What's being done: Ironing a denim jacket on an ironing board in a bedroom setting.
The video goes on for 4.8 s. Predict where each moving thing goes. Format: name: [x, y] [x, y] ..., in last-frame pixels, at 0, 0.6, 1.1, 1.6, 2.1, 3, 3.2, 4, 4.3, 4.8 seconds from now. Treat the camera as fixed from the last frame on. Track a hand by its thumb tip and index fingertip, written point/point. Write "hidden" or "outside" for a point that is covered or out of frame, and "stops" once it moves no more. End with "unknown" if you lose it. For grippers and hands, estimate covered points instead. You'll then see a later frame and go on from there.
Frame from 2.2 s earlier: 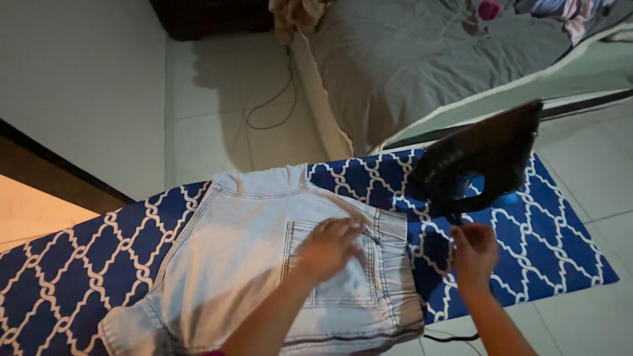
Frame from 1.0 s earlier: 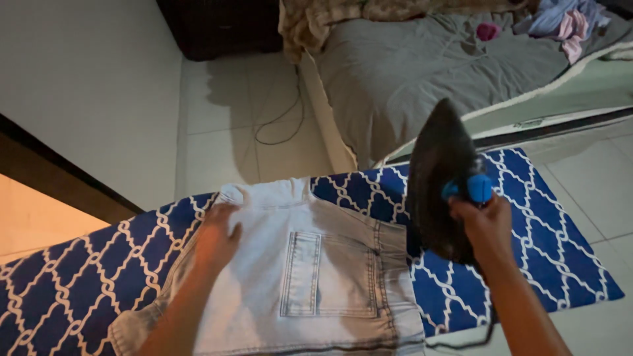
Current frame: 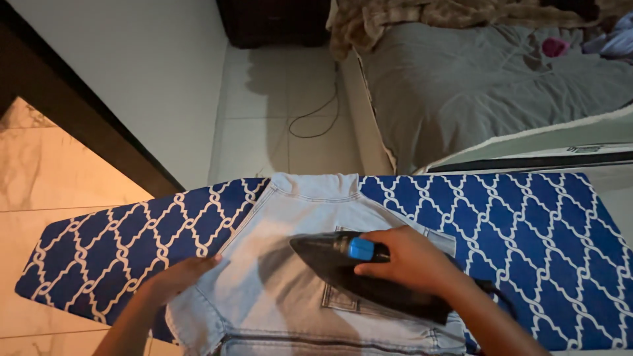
black iron with blue buttons: [374, 275] [358, 270] [312, 273] [319, 270] [320, 272] [304, 272] [315, 273] [318, 278] [286, 282] [345, 262]
left hand: [219, 260]/[222, 268] [214, 260]/[209, 260] [215, 257]/[213, 255] [204, 257]/[200, 263] [217, 252]/[211, 254] [214, 263]/[211, 264] [213, 263]/[212, 270] [212, 263]/[207, 270] [215, 263]/[210, 270] [239, 240]/[222, 255]
right hand: [359, 272]/[357, 239] [345, 280]/[337, 249] [290, 283]/[295, 262] [357, 280]/[362, 246] [292, 282]/[304, 256] [284, 291]/[295, 270] [299, 299]/[309, 278] [299, 306]/[306, 282] [258, 305]/[268, 274] [319, 266]/[317, 239]

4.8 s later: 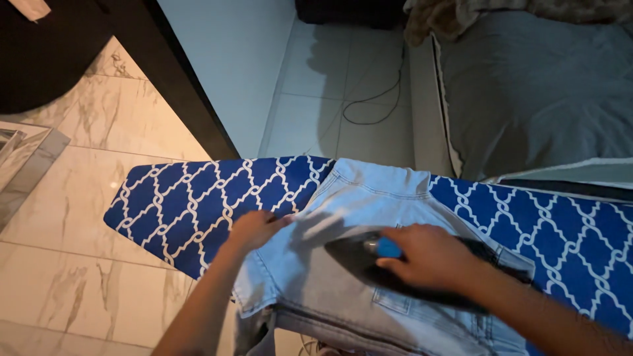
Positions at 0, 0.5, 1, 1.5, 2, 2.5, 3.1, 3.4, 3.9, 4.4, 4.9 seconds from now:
black iron with blue buttons: [408, 265] [373, 252] [381, 236] [364, 221] [352, 220] [388, 209] [424, 235] [404, 231] [388, 221] [384, 228] [403, 222]
light blue denim garment: [368, 265] [370, 262] [367, 254] [367, 253] [366, 253] [369, 252] [366, 253] [364, 255] [368, 253] stops
left hand: [291, 220]/[271, 231] [295, 210]/[292, 207] [292, 206]/[291, 208] [290, 208]/[288, 207] [288, 210]/[284, 208] [291, 211]/[291, 210] [333, 181]/[324, 178] [329, 175]/[328, 175] [314, 192]/[308, 188] [313, 191]/[309, 189] [306, 194]/[303, 191]
right hand: [380, 264]/[379, 235] [345, 261]/[354, 242] [352, 232]/[365, 215] [345, 234]/[350, 214] [333, 229]/[338, 210] [359, 204]/[368, 189] [404, 216]/[412, 204] [380, 209]/[392, 193] [363, 193]/[374, 172] [360, 217]/[367, 199] [382, 195]/[395, 167]

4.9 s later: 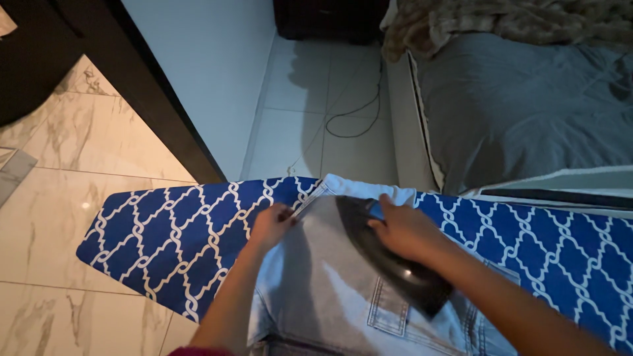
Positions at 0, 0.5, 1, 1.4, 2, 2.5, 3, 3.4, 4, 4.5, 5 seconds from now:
black iron with blue buttons: [394, 249] [378, 245] [358, 239] [361, 233] [337, 252] [329, 273] [333, 277] [361, 239] [401, 229] [452, 299] [485, 315]
left hand: [294, 218]/[291, 214] [277, 238]/[277, 238] [278, 238]/[277, 233] [277, 241]/[275, 238] [255, 265]/[262, 257] [245, 272]/[247, 266] [248, 270]/[249, 264] [248, 269]/[250, 265] [248, 270]/[248, 265] [296, 224]/[283, 228] [305, 198]/[298, 193]
right hand: [371, 222]/[384, 192] [352, 222]/[359, 204] [338, 246]/[337, 224] [339, 233]/[338, 210] [318, 267]/[316, 240] [307, 291]/[306, 262] [314, 306]/[311, 276] [333, 240]/[330, 215] [369, 211]/[378, 194] [431, 273]/[435, 245] [473, 294]/[479, 269]

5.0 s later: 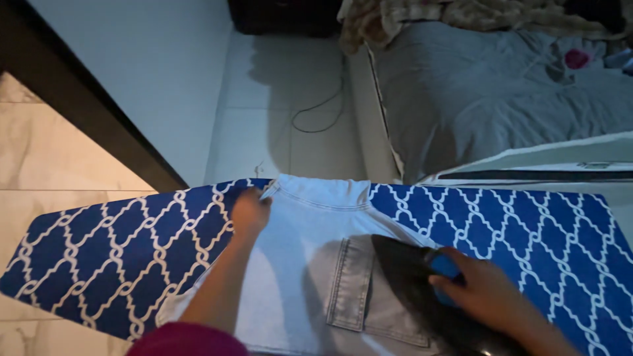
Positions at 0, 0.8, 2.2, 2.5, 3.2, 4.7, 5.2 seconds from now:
black iron with blue buttons: [445, 297] [418, 317] [417, 286] [434, 302] [414, 277] [411, 294] [396, 315]
light blue denim garment: [316, 277] [310, 283] [310, 285] [310, 285] [311, 283] [302, 282] [303, 282]
left hand: [269, 198]/[261, 194] [404, 255]/[412, 248] [361, 217]/[368, 216] [352, 208]/[359, 210] [352, 200]/[356, 191] [319, 250]/[315, 248] [325, 245]/[317, 249]
right hand: [432, 278]/[438, 253] [404, 311]/[409, 280] [397, 260]/[410, 233] [418, 270]/[436, 255] [393, 250]/[410, 229] [392, 267]/[407, 239] [379, 282]/[398, 253]

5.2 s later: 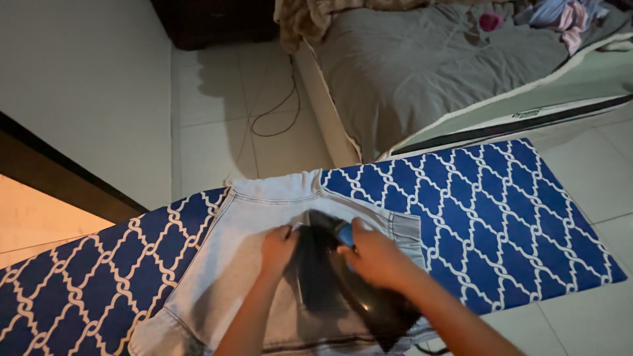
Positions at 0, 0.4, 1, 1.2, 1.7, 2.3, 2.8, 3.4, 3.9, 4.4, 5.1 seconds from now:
black iron with blue buttons: [362, 274] [352, 262] [352, 271] [357, 272] [347, 267] [363, 266] [361, 261] [375, 275] [434, 269] [427, 285] [402, 277]
left hand: [297, 230]/[291, 236] [300, 232]/[296, 237] [293, 229]/[289, 235] [293, 230]/[290, 235] [297, 226]/[295, 230] [290, 232]/[289, 232] [294, 234]/[293, 234] [297, 229]/[293, 236] [315, 250]/[311, 245] [336, 202]/[338, 180] [356, 204]/[357, 199]
right hand: [342, 248]/[356, 219] [334, 230]/[351, 216] [335, 245]/[351, 226] [338, 246]/[352, 220] [328, 232]/[349, 219] [340, 242]/[345, 216] [340, 236]/[344, 216] [351, 252]/[351, 232] [409, 237]/[406, 221] [403, 273]/[398, 237] [377, 258]/[388, 224]

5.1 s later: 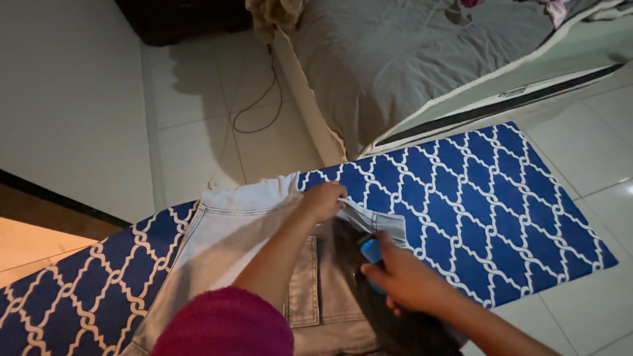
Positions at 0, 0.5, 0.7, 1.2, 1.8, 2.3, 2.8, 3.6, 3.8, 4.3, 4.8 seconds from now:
black iron with blue buttons: [394, 289] [396, 288] [399, 293] [400, 287] [410, 286] [413, 287] [411, 286] [421, 298] [436, 312] [408, 300] [357, 308]
left hand: [342, 205]/[344, 200] [344, 208]/[342, 201] [342, 207]/[342, 201] [342, 207]/[341, 201] [342, 205]/[342, 200] [355, 218]/[364, 212] [347, 213]/[353, 208] [315, 201]/[320, 196] [295, 197]/[302, 192] [299, 239]/[299, 226] [259, 249]/[253, 242]
right hand: [365, 271]/[376, 230] [366, 270]/[380, 236] [372, 272]/[388, 232] [374, 261]/[390, 223] [381, 260]/[392, 218] [384, 265]/[399, 224] [381, 257]/[390, 230] [386, 274]/[385, 245] [402, 289]/[404, 261] [378, 276]/[386, 239] [330, 294]/[334, 268]

